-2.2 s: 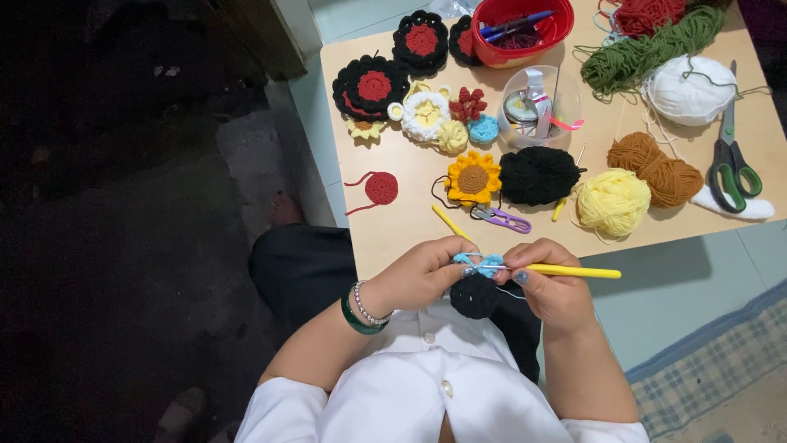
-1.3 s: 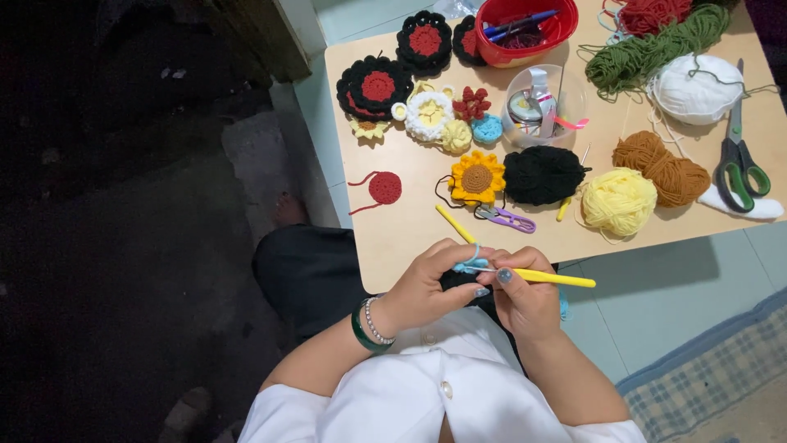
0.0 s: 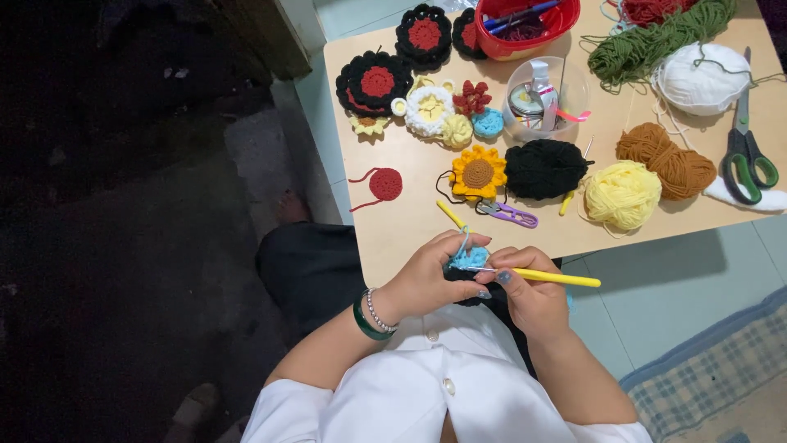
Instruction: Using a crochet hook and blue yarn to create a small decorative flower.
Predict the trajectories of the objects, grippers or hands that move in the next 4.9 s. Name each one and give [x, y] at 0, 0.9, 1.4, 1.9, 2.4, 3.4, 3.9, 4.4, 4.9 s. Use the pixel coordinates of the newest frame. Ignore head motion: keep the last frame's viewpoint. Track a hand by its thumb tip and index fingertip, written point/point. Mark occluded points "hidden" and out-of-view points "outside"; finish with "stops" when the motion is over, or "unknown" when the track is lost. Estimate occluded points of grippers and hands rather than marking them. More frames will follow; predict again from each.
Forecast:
yellow crochet hook: [536, 276] [545, 265] [548, 269] [537, 275] [537, 261] [533, 253] [525, 245] [555, 236] [555, 233]
blue and black crochet flower: [467, 272] [471, 285] [471, 289] [474, 275] [482, 266] [482, 280] [472, 252] [505, 256] [508, 256]
left hand: [485, 292]/[488, 238] [486, 311]/[498, 248] [484, 316]/[501, 253] [487, 305]/[489, 238] [463, 281]/[467, 233] [360, 214]/[373, 237] [462, 278]/[445, 244] [355, 214]/[346, 194] [468, 267]/[454, 276]
right hand: [501, 270]/[495, 264] [505, 275]/[501, 268] [508, 280]/[503, 271] [497, 277]/[495, 273] [504, 272]/[509, 265] [500, 275]/[499, 270] [493, 250]/[494, 241] [533, 250]/[531, 239] [533, 252]/[530, 239]

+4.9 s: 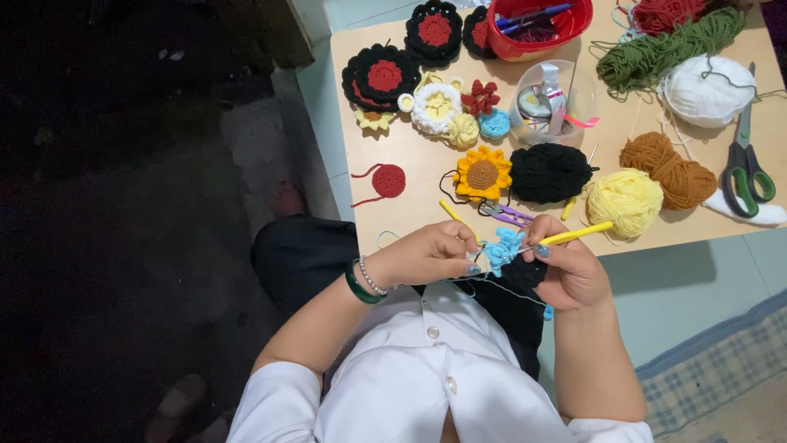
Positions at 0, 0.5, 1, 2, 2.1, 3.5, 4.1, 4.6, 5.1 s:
yellow crochet hook: [561, 237] [557, 236] [545, 245] [540, 269] [545, 273] [555, 325] [558, 300] [539, 284] [524, 283]
blue and black crochet flower: [512, 258] [507, 254] [492, 250] [468, 271] [466, 275] [466, 303] [476, 290] [479, 256] [468, 265]
left hand: [473, 268]/[458, 276] [471, 280]/[480, 281] [474, 240]/[480, 196] [475, 285]/[467, 201] [476, 289]/[473, 205] [462, 312]/[504, 253] [471, 303]/[501, 239] [491, 275]/[477, 205] [457, 227]/[469, 221]
right hand: [538, 256]/[535, 243] [534, 249]/[532, 238] [512, 249]/[513, 238] [501, 269]/[499, 261] [501, 273]/[500, 264] [496, 313]/[491, 313] [506, 297]/[502, 299] [497, 266]/[499, 270] [482, 267]/[486, 272]

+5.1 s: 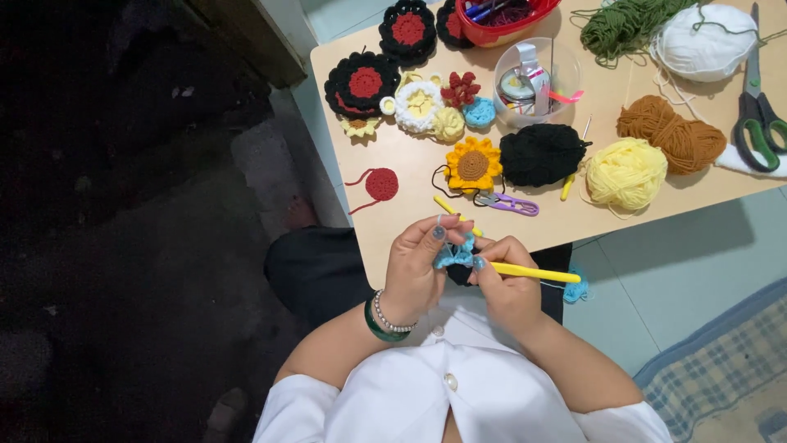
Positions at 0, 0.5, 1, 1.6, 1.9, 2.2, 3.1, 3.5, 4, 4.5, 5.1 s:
yellow crochet hook: [520, 271] [538, 248] [522, 260] [531, 262] [534, 259] [569, 256] [556, 239] [548, 228] [541, 238] [537, 240] [538, 244]
blue and black crochet flower: [460, 260] [473, 256] [465, 249] [474, 254] [477, 249] [496, 261] [488, 257] [495, 252] [474, 247] stops
left hand: [442, 223]/[455, 215] [459, 254]/[440, 192] [454, 256]/[424, 193] [462, 263]/[433, 200] [459, 260]/[427, 192] [413, 297]/[427, 293] [462, 244]/[469, 247] [449, 281]/[452, 283] [451, 278]/[441, 286] [438, 255]/[439, 253] [427, 250]/[448, 260]
right hand: [475, 260]/[480, 264] [495, 244]/[495, 247] [481, 248]/[478, 252] [490, 250]/[491, 251] [492, 252]/[490, 253] [517, 263]/[518, 269] [518, 255]/[511, 260] [527, 246]/[520, 247] [497, 246]/[496, 250] [495, 250]/[494, 254] [497, 252]/[492, 257]

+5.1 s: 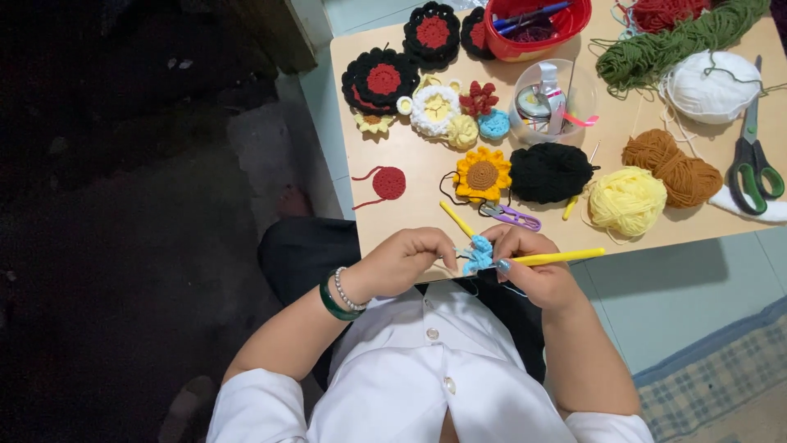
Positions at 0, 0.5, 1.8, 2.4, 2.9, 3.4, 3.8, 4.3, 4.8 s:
yellow crochet hook: [545, 258] [539, 264] [528, 275] [523, 275] [541, 279] [533, 272] [527, 268] [520, 271] [515, 267]
left hand: [436, 253]/[456, 264] [466, 257]/[471, 224] [459, 264]/[458, 207] [450, 261]/[443, 199] [441, 261]/[448, 200] [464, 263]/[430, 198] [464, 254]/[443, 232] [460, 248]/[424, 211] [461, 252]/[423, 224]
right hand: [504, 261]/[498, 266] [506, 264]/[499, 265] [502, 265]/[492, 267] [495, 263]/[494, 266] [504, 273]/[498, 277] [500, 258]/[496, 264] [505, 256]/[496, 247] stops

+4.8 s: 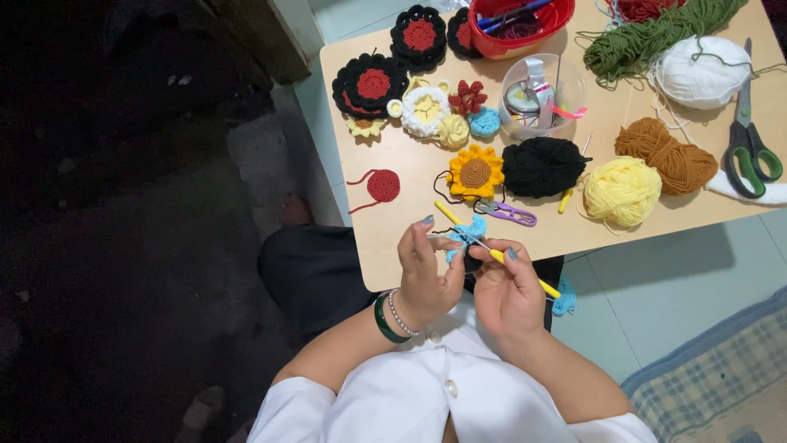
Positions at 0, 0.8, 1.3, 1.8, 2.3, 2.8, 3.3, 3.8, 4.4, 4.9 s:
yellow crochet hook: [510, 263] [538, 286] [545, 294] [550, 293] [523, 279] [542, 269] [523, 290] [527, 273] [524, 272] [514, 271]
blue and black crochet flower: [467, 242] [468, 260] [469, 270] [470, 267] [473, 259] [489, 261] [479, 260] [481, 258] [476, 254] [462, 254]
left hand: [455, 250]/[414, 225] [454, 258]/[410, 192] [456, 262]/[416, 195] [454, 261]/[418, 194] [460, 266]/[451, 212] [444, 277]/[443, 293] [463, 326]/[469, 339] [467, 302]/[467, 300] [464, 275]/[459, 265] [463, 262]/[448, 210]
right hand: [509, 256]/[495, 245] [511, 276]/[498, 264] [518, 286]/[504, 278] [523, 286]/[506, 279] [504, 275]/[493, 270] [513, 266]/[506, 267] [490, 275]/[482, 275] [500, 264]/[493, 265] [498, 258]/[490, 261] [498, 260]/[479, 248]

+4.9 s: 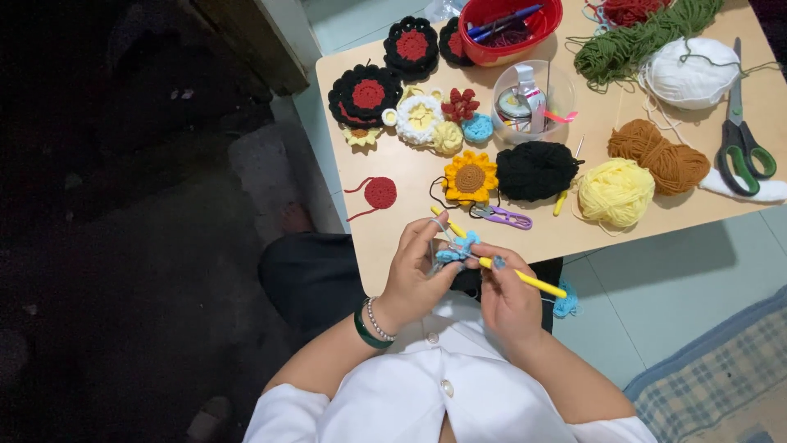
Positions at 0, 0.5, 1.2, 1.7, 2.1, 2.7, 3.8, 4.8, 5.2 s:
yellow crochet hook: [510, 272] [509, 279] [499, 276] [501, 270] [528, 263] [501, 254] [454, 226] [455, 243] [456, 242]
blue and black crochet flower: [459, 256] [459, 263] [453, 262] [453, 256] [473, 244] [453, 241] [429, 219] [436, 257] [433, 257]
left hand: [459, 264]/[443, 213] [450, 268]/[434, 210] [428, 236]/[428, 214] [429, 248]/[430, 221] [410, 261]/[428, 263] [434, 260]/[435, 251] [352, 276]/[344, 261] [398, 249]/[398, 248] [414, 271]/[414, 259]
right hand: [494, 261]/[475, 249] [497, 265]/[481, 259] [485, 266]/[474, 261] [487, 263]/[479, 257] [502, 252]/[501, 252] [477, 244]/[476, 245] [439, 237]/[443, 213] [444, 267]/[436, 230] [439, 259]/[438, 231]

